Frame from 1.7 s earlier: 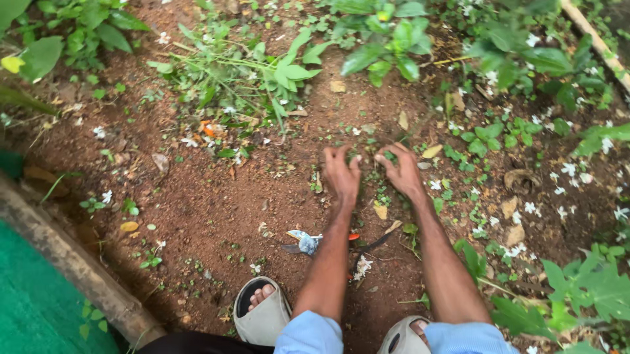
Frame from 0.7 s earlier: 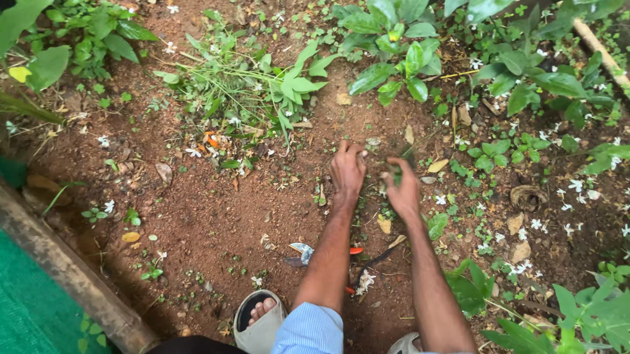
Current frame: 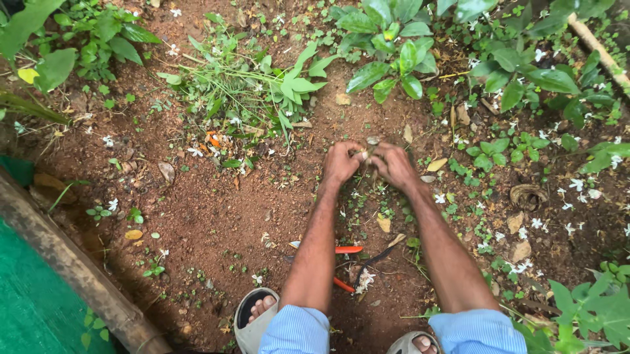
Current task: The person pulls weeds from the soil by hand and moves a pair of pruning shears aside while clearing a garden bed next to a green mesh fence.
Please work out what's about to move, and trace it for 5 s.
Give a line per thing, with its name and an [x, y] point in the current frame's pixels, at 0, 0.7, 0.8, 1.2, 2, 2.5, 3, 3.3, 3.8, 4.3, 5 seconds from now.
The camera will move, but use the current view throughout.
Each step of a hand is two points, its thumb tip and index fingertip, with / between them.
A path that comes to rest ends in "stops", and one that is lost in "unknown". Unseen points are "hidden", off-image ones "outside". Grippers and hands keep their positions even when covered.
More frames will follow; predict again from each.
handful of small weeds: [370, 160] [400, 190] [428, 175] [478, 178] hidden hidden hidden hidden hidden hidden hidden
left hand: [360, 156]/[361, 150] [322, 177]/[318, 171] [325, 181]/[321, 172] [329, 165]/[330, 162] [338, 162]/[339, 161] [357, 193]/[353, 180] [340, 179]/[344, 172] [339, 169]/[339, 163] [343, 161]/[339, 151] [337, 161]/[339, 153] [343, 209]/[339, 198]
right hand: [372, 159]/[373, 161] [400, 194]/[394, 191] [424, 180]/[419, 172] [487, 171]/[482, 164] [391, 205]/[387, 203] [391, 206]/[401, 183] [390, 192]/[388, 182] [379, 200]/[387, 181] [378, 208]/[376, 202] [370, 207]/[369, 209] [433, 174]/[440, 159]

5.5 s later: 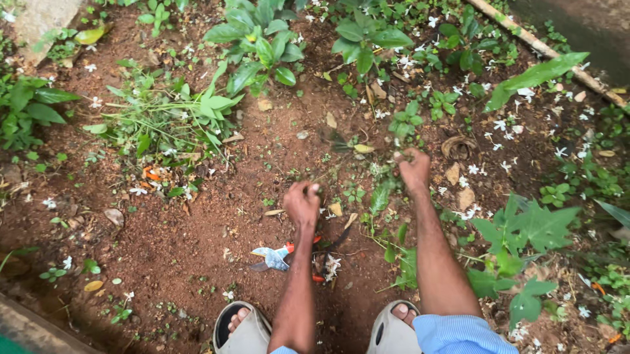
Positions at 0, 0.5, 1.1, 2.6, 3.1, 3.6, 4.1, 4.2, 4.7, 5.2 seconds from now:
left hand: [311, 189]/[310, 182] [350, 167]/[353, 157] [357, 162]/[367, 160] [225, 130]/[218, 124] [308, 135]/[293, 122] [357, 139]/[354, 110] [374, 122]/[377, 106] [379, 122]/[381, 107] [385, 132]/[395, 116] [375, 128]/[380, 123]
right hand: [397, 158]/[398, 155] [410, 177]/[412, 165] [402, 170]/[402, 166] [233, 152]/[229, 124] [367, 145]/[365, 126] [391, 133]/[396, 131] [403, 127]/[404, 117] [408, 127]/[411, 115] [415, 136]/[416, 132] [390, 146]/[392, 133]

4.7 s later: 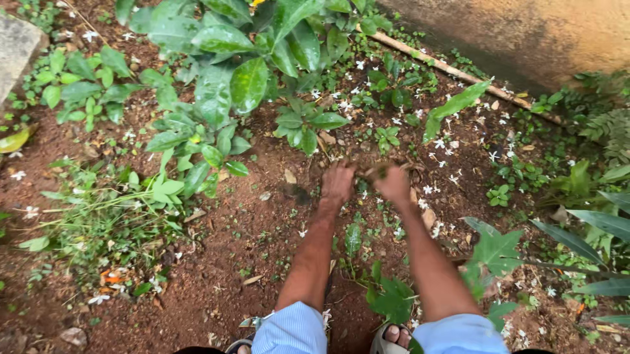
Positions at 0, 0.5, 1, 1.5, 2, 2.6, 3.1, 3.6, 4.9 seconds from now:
left hand: [347, 179]/[353, 163] [337, 177]/[341, 172] [296, 137]/[286, 131] [299, 128]/[298, 127] [308, 126]/[310, 123] [352, 173]/[358, 167] [350, 208]/[351, 207] [347, 206]/[347, 203] [318, 189]/[313, 170]
right hand: [375, 177]/[375, 172] [355, 190]/[354, 177] [358, 188]/[356, 180] [386, 172]/[380, 169] [361, 185]/[367, 173] [381, 201]/[391, 189] [396, 195]/[399, 186] [386, 224]/[391, 224] [376, 146]/[383, 134]

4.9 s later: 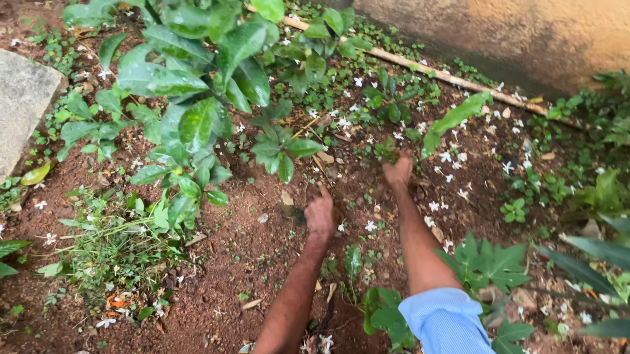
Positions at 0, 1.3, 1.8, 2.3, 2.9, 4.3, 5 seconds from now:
pile of pulled green weeds: [123, 244] [123, 244] [123, 244] [123, 244] [123, 244] [117, 277] [74, 296]
left hand: [325, 209]/[320, 189] [327, 191]/[326, 190] [310, 179]/[308, 171] [266, 202]/[264, 191] [177, 236]/[139, 246] [211, 263]/[188, 228] [106, 275]/[85, 241]
right hand: [384, 164]/[392, 152] [378, 159]/[377, 155] [353, 149]/[346, 148] [265, 198]/[257, 191] [331, 180]/[333, 178] [232, 236]/[235, 208] [141, 342]/[121, 303]

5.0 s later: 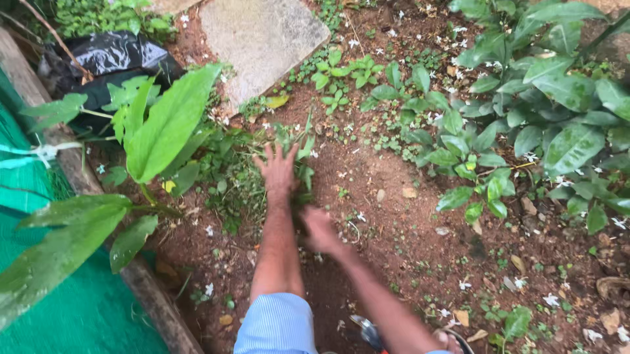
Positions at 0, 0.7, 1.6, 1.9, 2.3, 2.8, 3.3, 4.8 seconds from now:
pile of pulled green weeds: [268, 179] [280, 170] stops
left hand: [294, 178]/[295, 145] [311, 231]/[315, 222] [324, 229]/[331, 220] [312, 206]/[314, 202] [311, 199]/[313, 197] [321, 205]/[325, 202] [317, 205]/[323, 204] [339, 193]/[339, 191]
right hand: [302, 240]/[302, 204] [353, 198]/[349, 197] [384, 157]/[386, 151] [420, 140]/[416, 150] [401, 149]/[402, 149] [410, 142]/[407, 136] [386, 155]/[384, 152] [344, 189]/[342, 182]

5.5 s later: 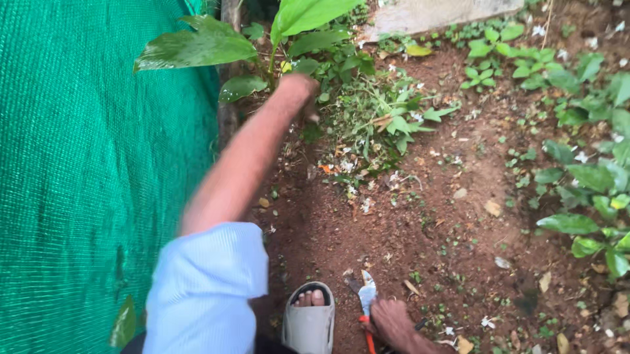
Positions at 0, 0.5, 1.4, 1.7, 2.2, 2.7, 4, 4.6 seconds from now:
pruning shears with orange handles: [369, 310] [379, 278] [437, 209] [424, 173] [400, 173] stops
left hand: [313, 120]/[314, 90] [293, 168]/[292, 169] [332, 153]/[338, 151] [349, 149]/[339, 131] [255, 173]/[252, 172] [263, 184]/[262, 182] [325, 128]/[324, 120] [288, 86]/[290, 69]
right hand: [359, 327]/[381, 319] [387, 291]/[390, 279] [448, 204]/[457, 196] [433, 180]/[445, 180] [256, 196]/[257, 185] [278, 165]/[277, 164] [368, 116]/[372, 111] [334, 94]/[331, 89]

